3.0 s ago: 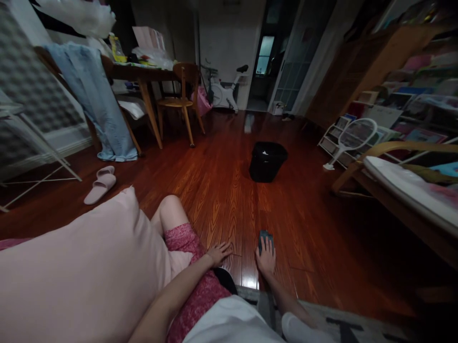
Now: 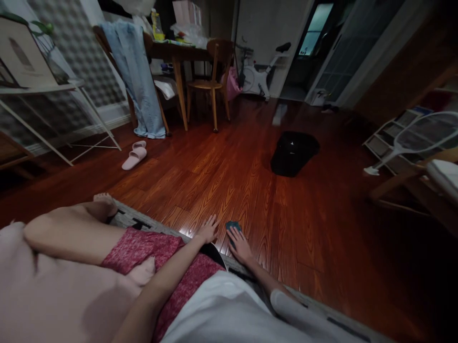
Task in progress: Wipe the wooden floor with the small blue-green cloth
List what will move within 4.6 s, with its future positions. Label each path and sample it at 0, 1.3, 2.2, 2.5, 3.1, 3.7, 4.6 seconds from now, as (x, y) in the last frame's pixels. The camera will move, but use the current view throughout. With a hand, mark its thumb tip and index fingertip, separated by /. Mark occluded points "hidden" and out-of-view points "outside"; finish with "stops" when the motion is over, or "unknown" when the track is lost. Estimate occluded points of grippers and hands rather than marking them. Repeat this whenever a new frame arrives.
small blue-green cloth: (234, 230) (276, 232) (266, 200) (235, 187) (253, 187) (279, 216) (249, 221)
left hand: (216, 234)/(220, 220) (218, 236)/(220, 223) (220, 241)/(222, 224) stops
right hand: (230, 242)/(227, 229) (263, 232)/(270, 226) (255, 201)/(260, 195) (227, 192)/(230, 186) (246, 191)/(248, 185) (269, 218)/(274, 212) (240, 231)/(242, 220)

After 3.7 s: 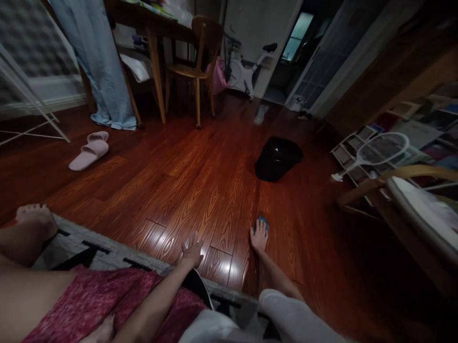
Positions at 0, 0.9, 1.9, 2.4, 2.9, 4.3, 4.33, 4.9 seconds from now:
small blue-green cloth: (263, 225) (233, 233) (223, 253) (222, 217) (230, 249) (228, 235) (226, 239) (270, 238)
right hand: (252, 228)/(257, 220) (223, 244)/(225, 231) (214, 269)/(215, 251) (212, 225)/(216, 214) (223, 261)/(224, 245) (219, 246)/(221, 232) (218, 252)/(219, 237) (257, 234)/(265, 227)

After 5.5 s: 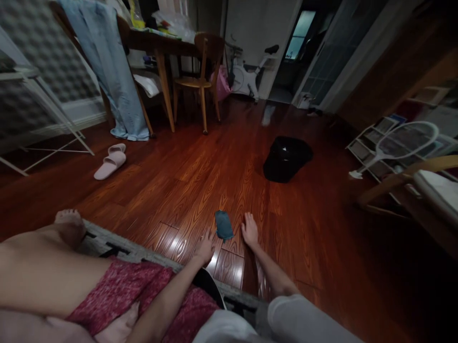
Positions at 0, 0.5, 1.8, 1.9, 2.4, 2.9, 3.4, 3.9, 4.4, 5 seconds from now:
small blue-green cloth: (223, 225) (224, 225) (219, 227) (207, 221) (209, 225) (157, 217) (219, 233) (151, 217) (200, 220) (184, 210)
left hand: (213, 247)/(215, 232) (232, 242)/(234, 228) (220, 243)/(225, 228) (211, 233)/(214, 221) (215, 240)/(215, 224) (172, 220)/(166, 212) (223, 251)/(225, 234) (163, 220)/(158, 214) (207, 233)/(205, 220) (189, 220)/(188, 211)
right hand: (242, 224)/(243, 213) (251, 229)/(253, 217) stops

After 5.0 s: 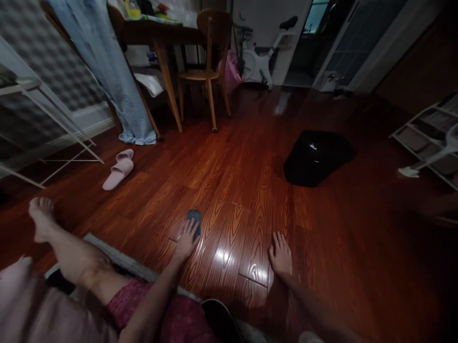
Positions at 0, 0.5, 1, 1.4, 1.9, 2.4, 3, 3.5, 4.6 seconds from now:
small blue-green cloth: (193, 223) (169, 204) (256, 218) (217, 209) (174, 227) (234, 247) (225, 244) (187, 232) (205, 242)
left hand: (199, 235)/(198, 224) (183, 205)/(173, 202) (258, 234)/(260, 220) (221, 223)/(222, 211) (185, 233)/(179, 225) (233, 268)/(237, 250) (230, 267)/(229, 246) (196, 246)/(195, 231) (220, 263)/(212, 245)

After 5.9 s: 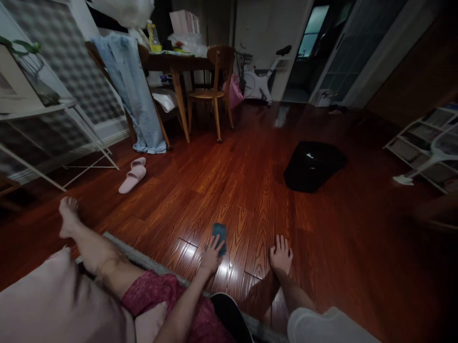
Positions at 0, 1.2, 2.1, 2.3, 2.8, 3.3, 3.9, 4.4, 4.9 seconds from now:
small blue-green cloth: (218, 238) (170, 242) (191, 238) (209, 240) (202, 235) (236, 251) (217, 242) (230, 249) (230, 243)
left hand: (220, 259)/(223, 242) (189, 243)/(179, 238) (204, 248)/(199, 236) (221, 258)/(215, 242) (211, 249)/(209, 236) (243, 276)/(241, 256) (228, 268)/(224, 246) (226, 267)/(223, 241) (218, 255)/(215, 240)
right hand: (275, 248)/(277, 236) (275, 248)/(277, 236) (274, 248)/(277, 236) (275, 248)/(277, 236) (275, 248)/(277, 236) (275, 248)/(277, 236) (275, 248)/(277, 236) (272, 248)/(274, 236) (219, 258)/(225, 241)

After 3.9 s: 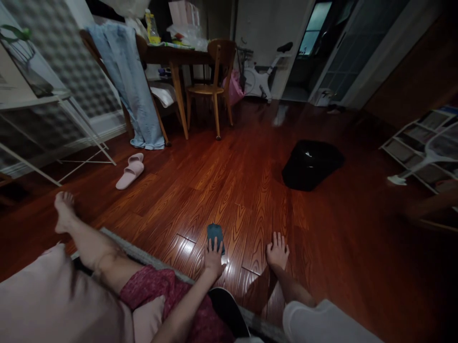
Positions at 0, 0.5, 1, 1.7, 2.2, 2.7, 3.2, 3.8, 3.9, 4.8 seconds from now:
small blue-green cloth: (215, 238) (228, 245) (228, 239) (239, 237) (252, 254) (256, 227) (252, 216) (262, 183) (253, 180) (279, 191)
left hand: (225, 263)/(222, 242) (224, 262)/(221, 237) (216, 251)/(213, 236) (217, 253)/(214, 242) (218, 254)/(214, 242) (222, 257)/(216, 240) (229, 266)/(223, 238) (230, 273)/(221, 239) stops
right hand: (272, 243)/(274, 233) (269, 244)/(271, 232) (217, 254)/(224, 237) (246, 248)/(237, 232) (241, 266)/(244, 249) (245, 234)/(251, 223) (246, 223)/(249, 211) (251, 184)/(259, 181) (243, 183)/(249, 179) (268, 189)/(277, 188)

